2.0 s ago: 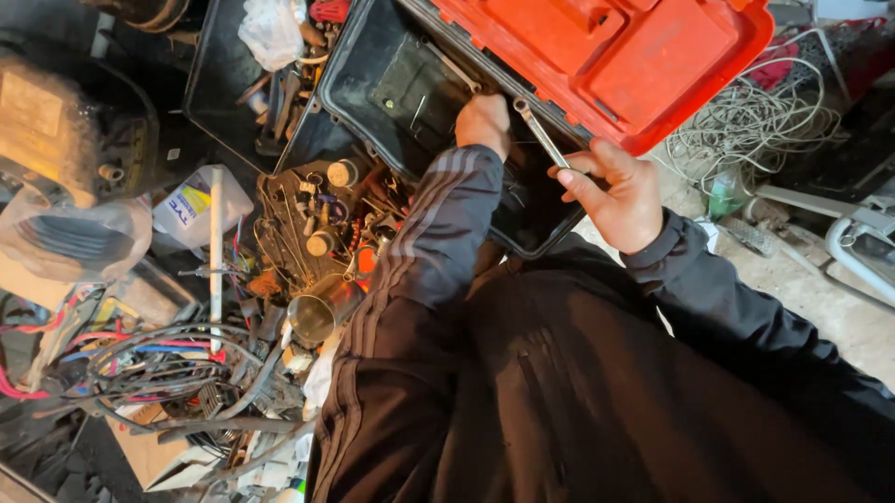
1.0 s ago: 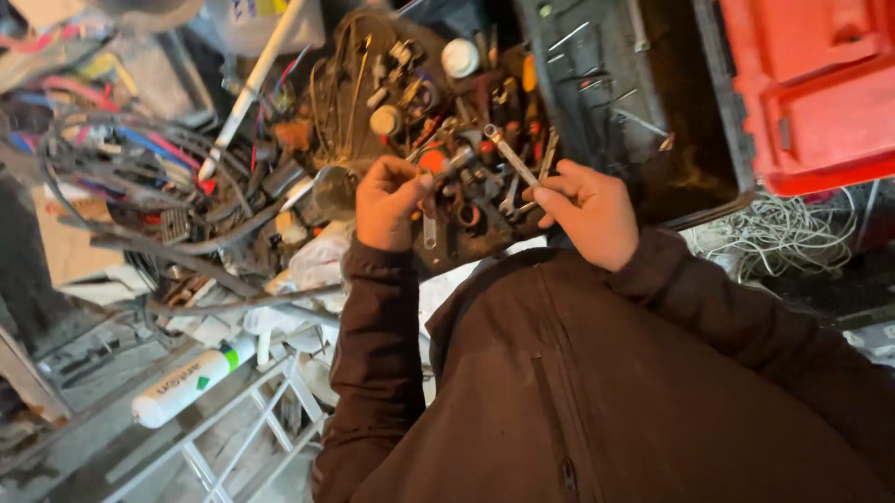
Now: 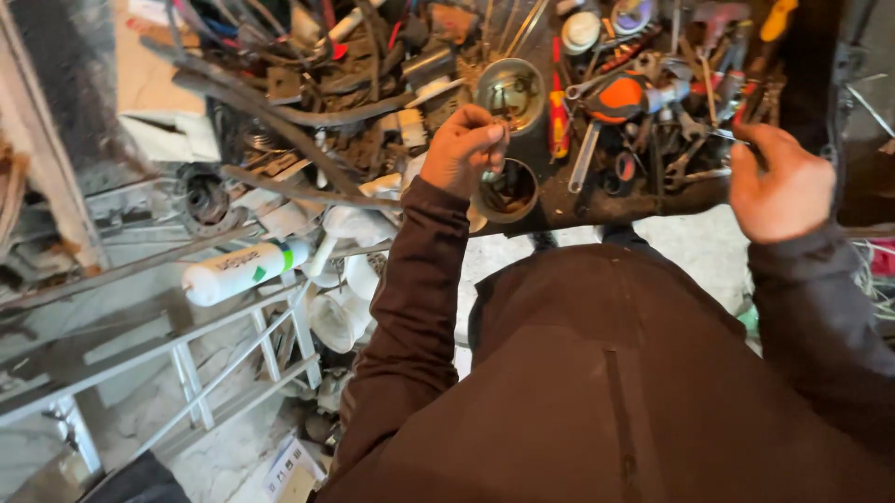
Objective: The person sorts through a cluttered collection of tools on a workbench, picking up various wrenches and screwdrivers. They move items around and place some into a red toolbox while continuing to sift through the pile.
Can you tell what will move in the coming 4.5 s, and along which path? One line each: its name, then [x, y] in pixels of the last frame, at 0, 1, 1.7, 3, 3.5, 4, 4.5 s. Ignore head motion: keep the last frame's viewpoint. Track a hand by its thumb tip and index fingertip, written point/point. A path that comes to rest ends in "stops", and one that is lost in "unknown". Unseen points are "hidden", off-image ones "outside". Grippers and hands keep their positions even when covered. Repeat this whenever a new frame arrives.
small silver combination wrench: [727, 136] hidden hidden [698, 168] stops
dark hex key: hidden hidden hidden hidden hidden outside [816, 103]
short metal pin: hidden hidden hidden hidden hidden [730, 176] [710, 171]
left hand: [493, 128]/[487, 124] outside [876, 234]/[868, 227] [712, 143]/[718, 145] [720, 132]/[727, 147] [735, 134]/[751, 147] [726, 130]/[734, 130]
right hand: [748, 155]/[747, 144] outside outside outside outside outside [811, 130]/[848, 102]

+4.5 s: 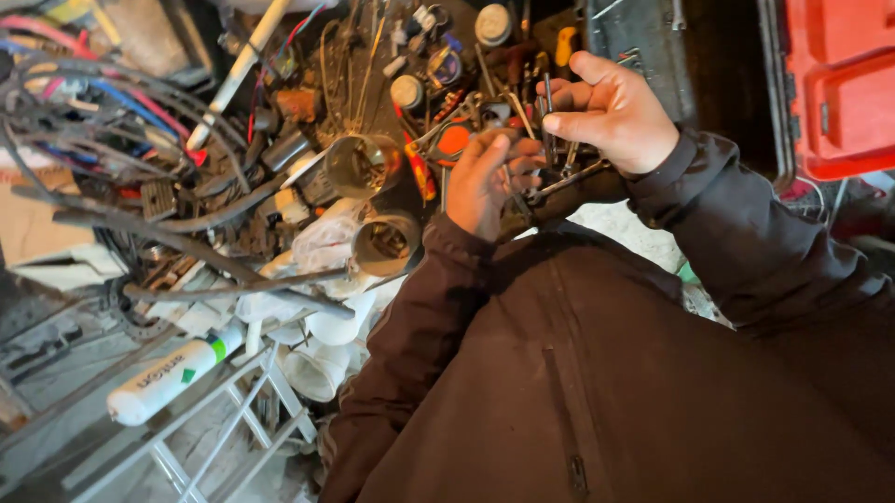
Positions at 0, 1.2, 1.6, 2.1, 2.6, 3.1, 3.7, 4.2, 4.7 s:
short metal pin: [506, 175] hidden [354, 207] hidden hidden hidden hidden hidden hidden
bunch of thin metal rods: hidden hidden hidden hidden hidden hidden [662, 58] [649, 55] [648, 119]
left hand: [500, 138]/[514, 133] [328, 207]/[375, 184] [285, 220]/[344, 182] [254, 201]/[308, 163] [392, 180]/[423, 167] [548, 141]/[554, 141] [660, 52]/[663, 53] [643, 57]/[648, 49] [656, 95]/[653, 98]
right hand: [555, 123]/[570, 93] [501, 87]/[520, 75] [521, 87]/[524, 78] [562, 89]/[561, 81] [683, 110]/[703, 83] [669, 115]/[671, 93] [689, 73]/[717, 17] [657, 88]/[682, 43] [703, 101]/[723, 60]

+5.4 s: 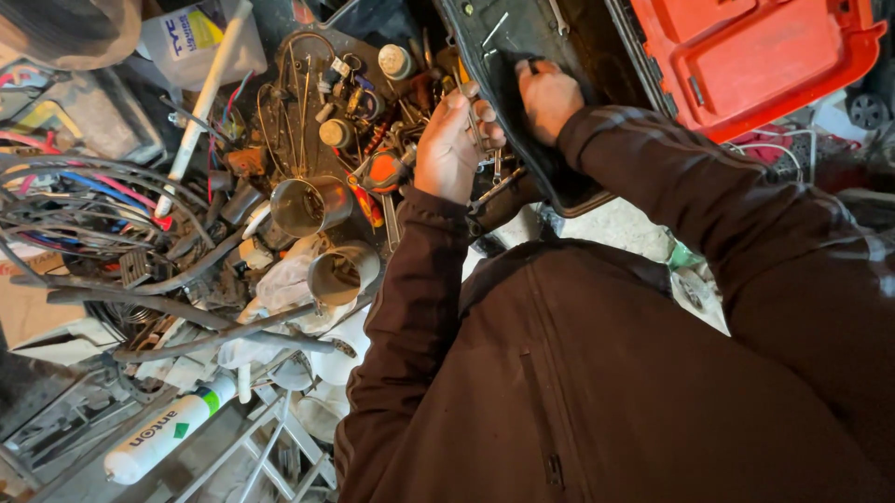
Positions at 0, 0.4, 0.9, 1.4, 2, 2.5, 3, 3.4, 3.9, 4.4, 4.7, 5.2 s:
bunch of thin metal rods: [470, 115] [473, 119] [455, 133] [441, 103] hidden hidden hidden hidden hidden hidden hidden hidden
long thin dark rod: hidden hidden hidden hidden hidden hidden [414, 148] [430, 150] [445, 155] [439, 156] [439, 158] hidden
small brass fitting: [468, 8] [468, 8] [468, 8] [468, 8] [468, 8] [468, 8] [468, 8] [468, 8] [468, 8] [468, 8] [471, 29] [476, 76]
left hand: [456, 99]/[476, 87] [447, 95]/[473, 83] [420, 93]/[455, 89] [429, 106]/[453, 103] [325, 127]/[320, 128] [243, 94]/[254, 94] [386, 131]/[427, 127] [405, 129]/[437, 126] [416, 124]/[448, 123] [411, 130]/[442, 124] [411, 130]/[441, 124] [450, 106]/[475, 102]
right hand: [531, 101]/[525, 64] [548, 73]/[553, 38] [520, 99]/[520, 65] [522, 78]/[528, 47] [472, 72]/[477, 34] [547, 53]/[560, 37] [479, 40]/[478, 29] [490, 36]/[485, 21] [506, 19]/outside [500, 13]/outside [471, 4]/outside [482, 86]/[502, 57]

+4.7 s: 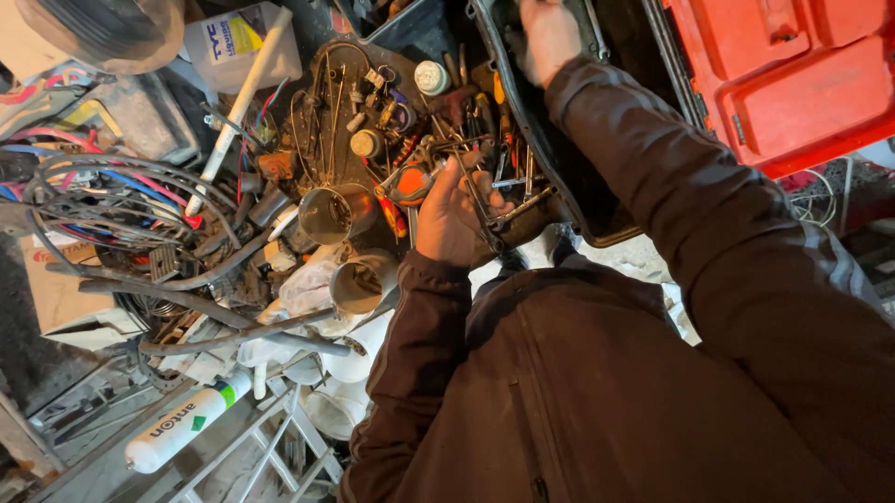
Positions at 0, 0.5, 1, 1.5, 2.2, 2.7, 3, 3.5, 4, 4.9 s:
small brass fitting: [510, 57] [518, 113] [473, 158] hidden hidden hidden hidden hidden hidden hidden
left hand: [447, 161]/[478, 154] [489, 141]/[514, 136] [466, 157]/[478, 163] [407, 81]/[397, 66] [380, 133]/[365, 117] [431, 177]/[439, 169] [457, 183]/[465, 175] [443, 197]/[450, 188] [444, 202]/[449, 194] [381, 212]/[394, 208]
right hand: [513, 26]/[521, 4] [523, 123]/[546, 96] [472, 165]/[479, 151] [574, 138]/[583, 108] [564, 79]/[564, 57] [574, 111]/[572, 86] [562, 48]/[570, 21] [529, 61]/[532, 29] [506, 32]/[520, 40] unknown

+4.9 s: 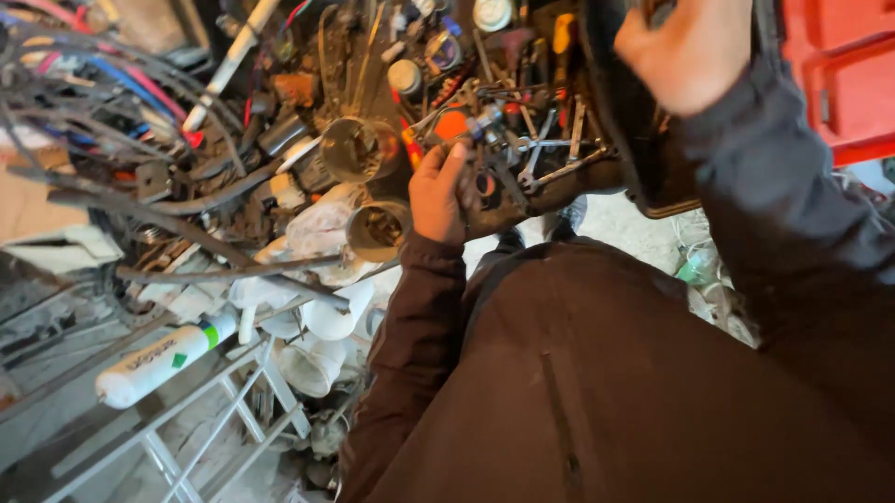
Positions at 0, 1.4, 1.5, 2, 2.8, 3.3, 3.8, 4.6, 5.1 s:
left hand: [456, 148]/[468, 147] [568, 131]/[579, 129] [572, 135]/[581, 131] [558, 148]/[564, 137] [322, 163]/[319, 153] [539, 149]/[548, 140] [567, 159]/[572, 156] [580, 148]/[581, 141] [348, 133]/[337, 131]

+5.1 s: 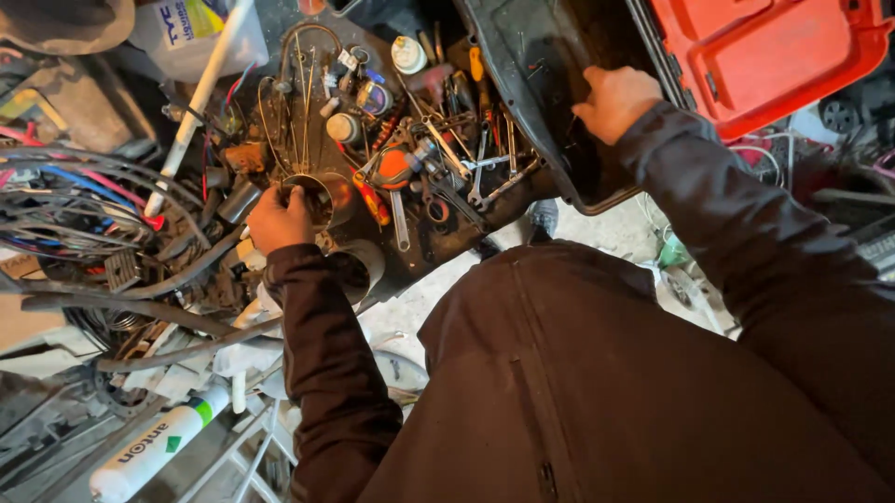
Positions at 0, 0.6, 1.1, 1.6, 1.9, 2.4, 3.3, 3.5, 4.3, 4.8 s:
left hand: [298, 186]/[289, 186] [441, 162]/[442, 155] [497, 178]/[501, 175] [349, 220]/[358, 213] [275, 236]/[281, 235] [276, 230]/[278, 229] [456, 173]/[467, 171] [463, 175]/[473, 174] [473, 154]/[493, 157] [433, 122]/[500, 104]
right hand: [575, 109]/[592, 88] [548, 123]/[546, 82] [575, 148]/[575, 139] [546, 105]/[567, 93] [291, 219]/[282, 192] [258, 220]/[269, 202] [574, 117]/[577, 92] [576, 117]/[576, 95] [566, 97]/[583, 55] [494, 159]/[489, 105]

